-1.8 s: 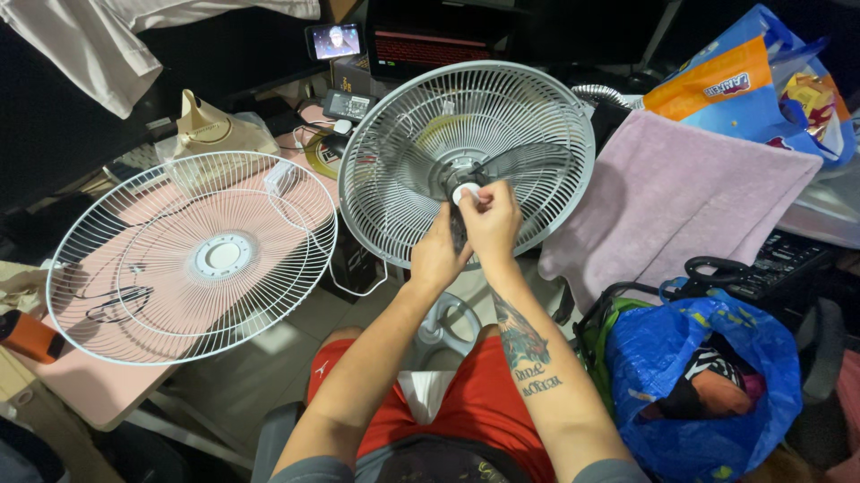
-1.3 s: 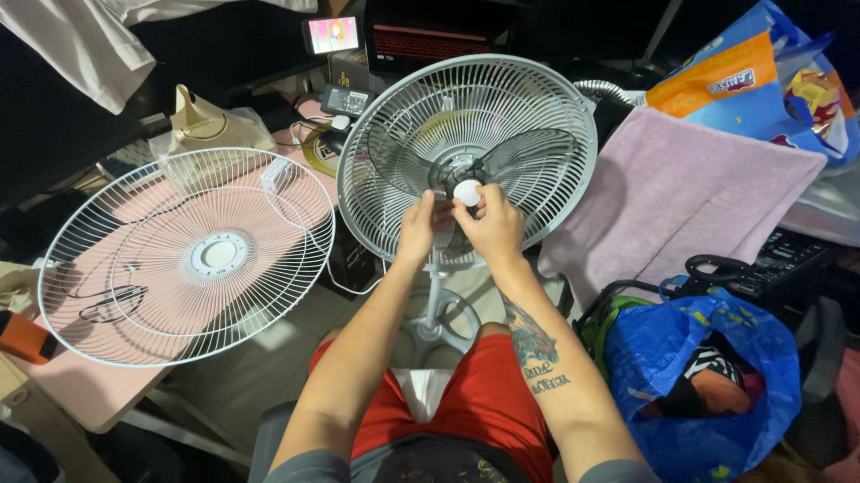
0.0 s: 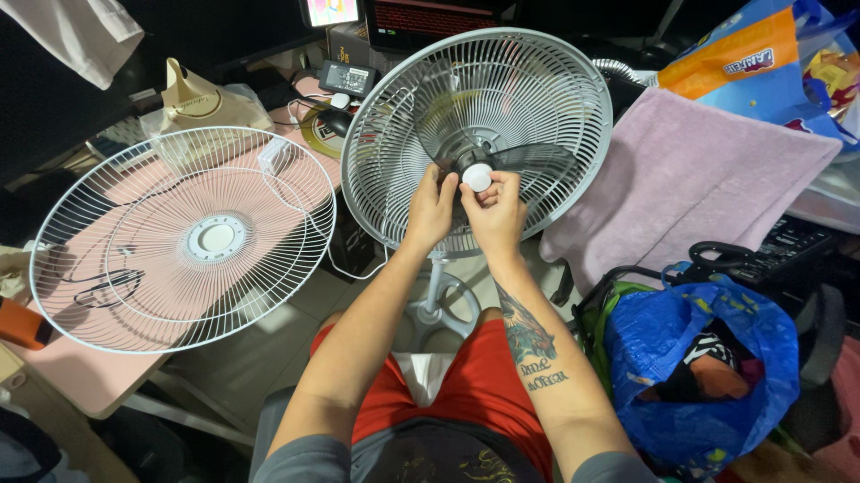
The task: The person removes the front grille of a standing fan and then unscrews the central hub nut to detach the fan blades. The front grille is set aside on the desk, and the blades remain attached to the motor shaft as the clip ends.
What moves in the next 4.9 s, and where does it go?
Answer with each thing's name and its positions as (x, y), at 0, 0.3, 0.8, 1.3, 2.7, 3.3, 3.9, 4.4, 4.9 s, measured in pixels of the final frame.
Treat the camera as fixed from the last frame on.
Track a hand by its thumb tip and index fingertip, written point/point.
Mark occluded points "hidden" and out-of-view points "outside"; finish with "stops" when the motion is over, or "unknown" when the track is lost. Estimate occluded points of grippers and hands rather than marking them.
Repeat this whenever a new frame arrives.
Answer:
left hand: (453, 176)/(450, 167) (453, 171)/(446, 163) (459, 167)/(453, 158) (462, 163)/(457, 153) (461, 162)/(455, 151) (464, 164)/(460, 148) (447, 175)/(446, 163) (448, 180)/(447, 165) (436, 171)/(448, 176)

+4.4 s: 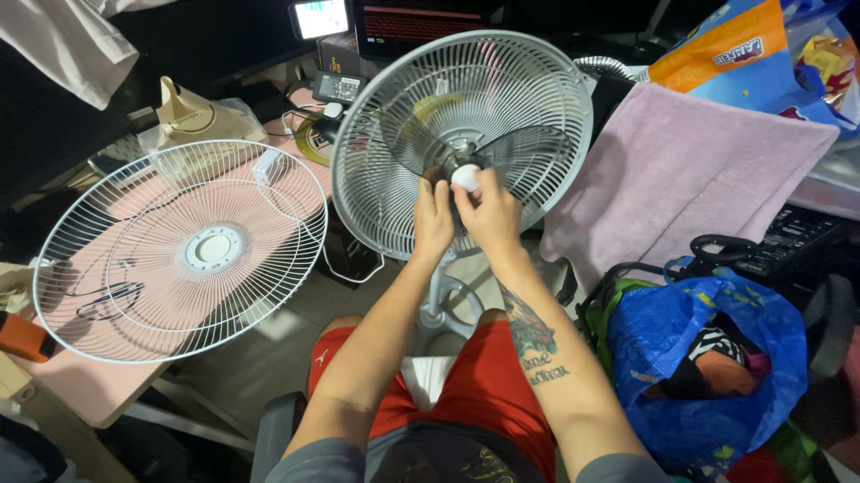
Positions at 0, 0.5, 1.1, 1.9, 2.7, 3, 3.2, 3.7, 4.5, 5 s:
left hand: (442, 183)/(441, 169) (431, 176)/(443, 180) (449, 198)/(448, 204) (458, 172)/(462, 151) (449, 220)/(431, 179) (452, 219)/(428, 183) (454, 235)/(437, 214) (437, 211)/(431, 161) (438, 212)/(433, 168) (441, 215)/(435, 168)
right hand: (454, 187)/(476, 180) (455, 195)/(469, 178) (457, 188)/(479, 186) (461, 199)/(472, 189) (454, 196)/(477, 180) (455, 201)/(480, 191) (457, 198)/(480, 179) (456, 198)/(470, 175) (457, 204)/(476, 178) (462, 204)/(476, 178)

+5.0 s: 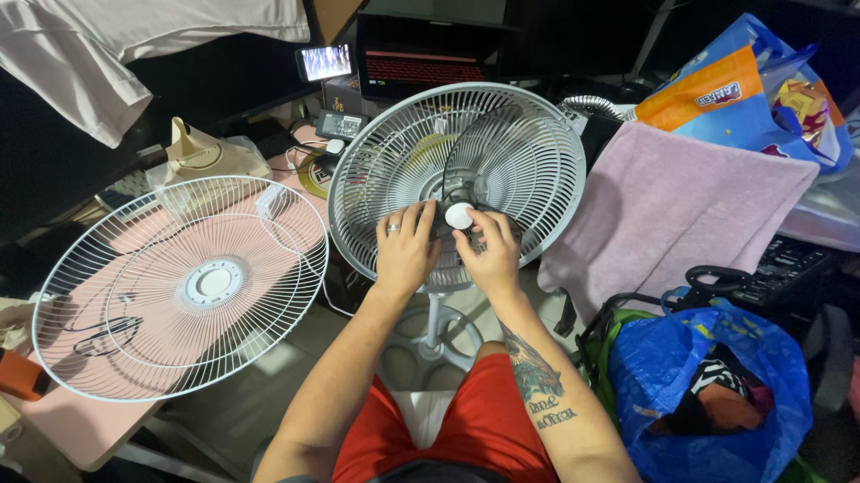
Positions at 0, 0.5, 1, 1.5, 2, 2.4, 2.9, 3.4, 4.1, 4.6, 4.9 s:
left hand: (437, 246)/(430, 201) (444, 243)/(434, 202) (448, 247)/(434, 215) (451, 254)/(437, 210) (455, 257)/(439, 206) (457, 265)/(432, 210) (451, 238)/(454, 195) (447, 253)/(434, 198) (455, 249)/(440, 203) (447, 226)/(452, 191) (445, 227)/(445, 191)

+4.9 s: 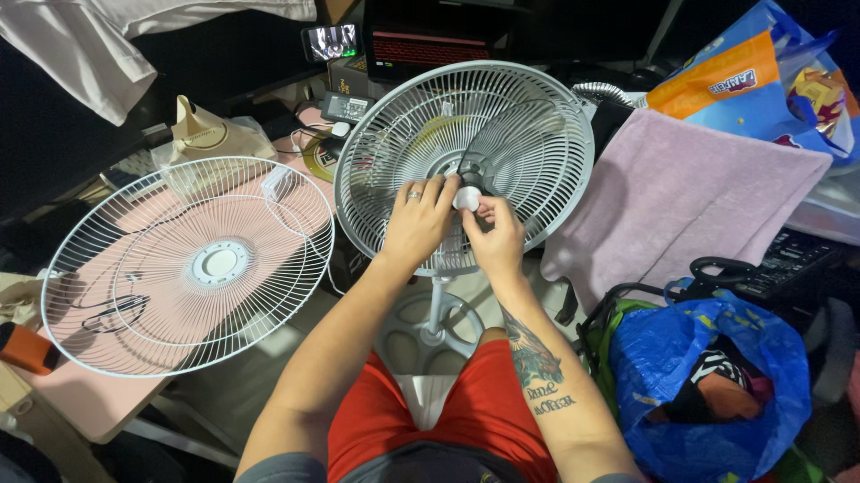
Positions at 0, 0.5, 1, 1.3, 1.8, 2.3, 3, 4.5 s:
left hand: (451, 210)/(451, 173) (453, 213)/(460, 176) (458, 215)/(462, 176) (458, 213)/(462, 176) (459, 208)/(454, 179) (459, 212)/(470, 174) (455, 208)/(457, 177) (451, 216)/(446, 171)

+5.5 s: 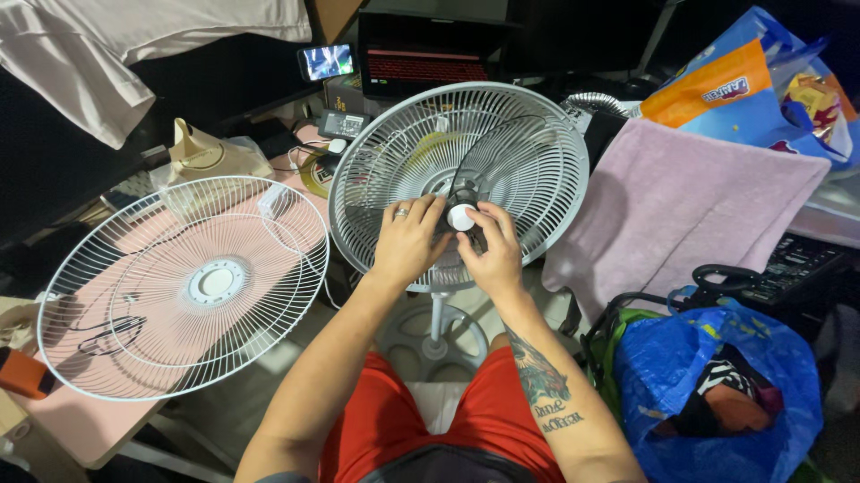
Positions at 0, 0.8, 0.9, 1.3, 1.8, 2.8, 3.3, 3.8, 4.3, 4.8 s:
left hand: (448, 238)/(441, 197) (444, 236)/(451, 192) (444, 237)/(446, 191) (453, 248)/(439, 197) (453, 237)/(462, 196) (448, 237)/(437, 196) (450, 240)/(429, 191) (451, 246)/(442, 193) (457, 232)/(466, 193) (442, 228)/(450, 187)

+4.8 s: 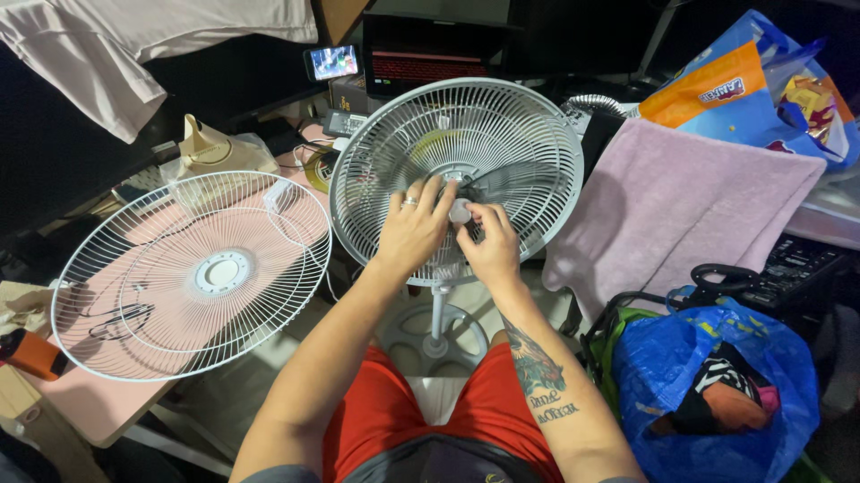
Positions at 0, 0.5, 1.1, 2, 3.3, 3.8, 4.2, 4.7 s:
left hand: (441, 218)/(450, 177) (440, 231)/(432, 189) (442, 208)/(448, 172) (428, 220)/(433, 182) (447, 208)/(458, 174) (443, 218)/(440, 202) (451, 208)/(463, 173) (433, 208)/(437, 173)

